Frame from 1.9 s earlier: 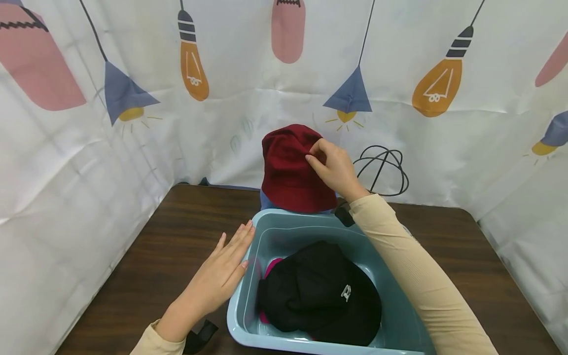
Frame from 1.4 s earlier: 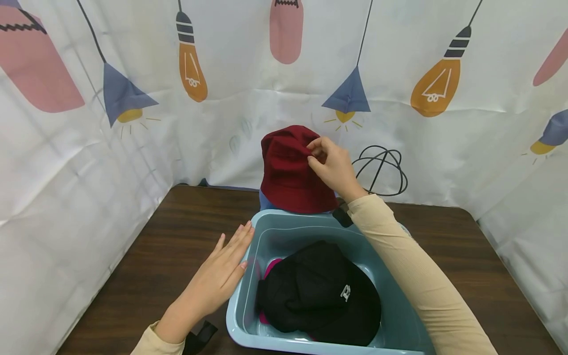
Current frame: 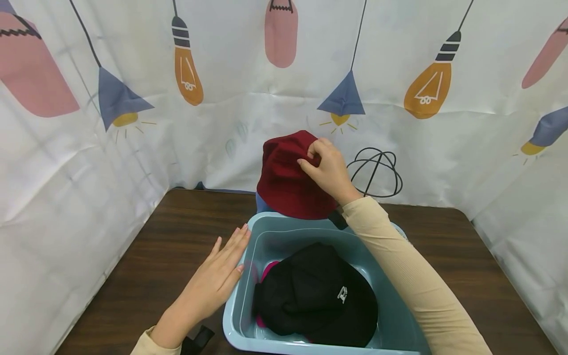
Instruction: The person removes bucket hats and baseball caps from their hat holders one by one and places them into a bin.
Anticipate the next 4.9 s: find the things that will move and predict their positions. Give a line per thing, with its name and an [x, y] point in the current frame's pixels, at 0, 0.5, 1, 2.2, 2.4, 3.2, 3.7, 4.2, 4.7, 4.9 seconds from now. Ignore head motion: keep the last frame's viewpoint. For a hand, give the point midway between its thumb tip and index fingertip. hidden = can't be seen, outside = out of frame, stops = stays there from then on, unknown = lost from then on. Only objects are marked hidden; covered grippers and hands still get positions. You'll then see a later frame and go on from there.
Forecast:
dark red bucket hat: [291, 177] [292, 178] [292, 179] [300, 173] [301, 175] [304, 183] [311, 180] [313, 179] [318, 183] [319, 185]
right hand: [297, 160] [297, 154] [290, 162] [308, 144] [310, 147] [302, 161] [314, 157] [320, 154] [325, 166] [325, 172]

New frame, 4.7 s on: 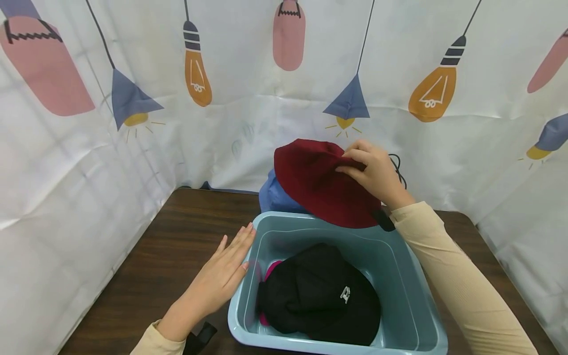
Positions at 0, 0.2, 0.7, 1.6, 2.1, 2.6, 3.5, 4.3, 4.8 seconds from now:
dark red bucket hat: [323, 183] [324, 185] [321, 189] [321, 192] [318, 195] [318, 210] [320, 240] [321, 256] [324, 272]
right hand: [330, 167] [330, 173] [325, 185] [328, 219] [327, 235] [329, 256] [335, 287] [339, 311] [347, 328]

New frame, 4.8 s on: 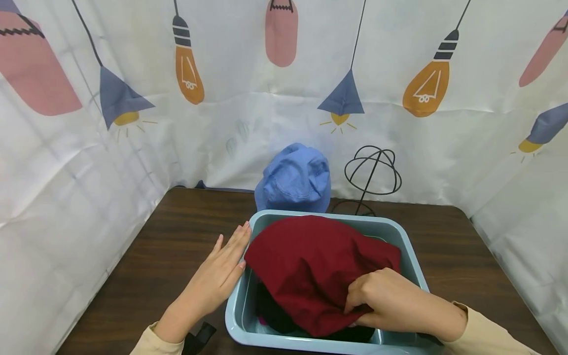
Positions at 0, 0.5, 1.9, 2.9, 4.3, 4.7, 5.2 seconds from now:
dark red bucket hat: [319, 270] [319, 281] [309, 289] stops
right hand: [343, 326] [342, 331] [294, 290] [295, 275] [298, 205] [296, 179] [299, 165]

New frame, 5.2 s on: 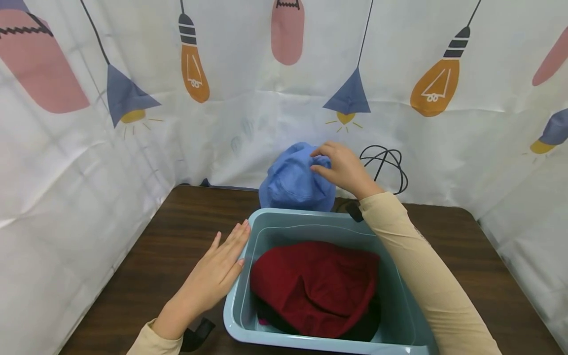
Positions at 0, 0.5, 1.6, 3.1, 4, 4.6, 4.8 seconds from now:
right hand: [303, 164] [297, 162] [298, 161] [297, 153] [307, 138] [303, 137] [302, 143]

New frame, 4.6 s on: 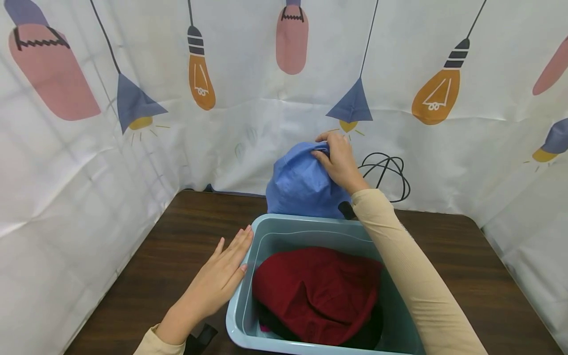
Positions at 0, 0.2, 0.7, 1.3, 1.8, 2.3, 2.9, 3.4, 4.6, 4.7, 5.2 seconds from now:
blue bucket hat: [305, 181] [306, 179] [303, 180] [308, 183] [309, 195] [312, 214] [318, 229] [324, 243] [321, 264] [322, 266] [322, 273]
right hand: [307, 144] [305, 149] [310, 144] [315, 157] [317, 191] [330, 216] [341, 242] [340, 267] [329, 306] [329, 307] [328, 319]

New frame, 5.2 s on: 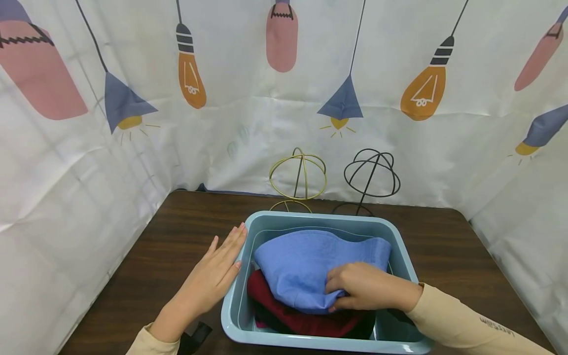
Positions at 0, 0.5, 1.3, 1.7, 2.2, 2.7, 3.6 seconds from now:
blue bucket hat: [315, 268] [316, 270] [319, 271] [323, 277] [320, 284] [320, 288] hidden
left hand: [234, 249] [235, 248] [289, 250] [308, 273] [305, 282] [304, 287] unknown
right hand: [321, 312] [320, 318] [321, 258] [317, 272] [312, 285] [312, 293] unknown

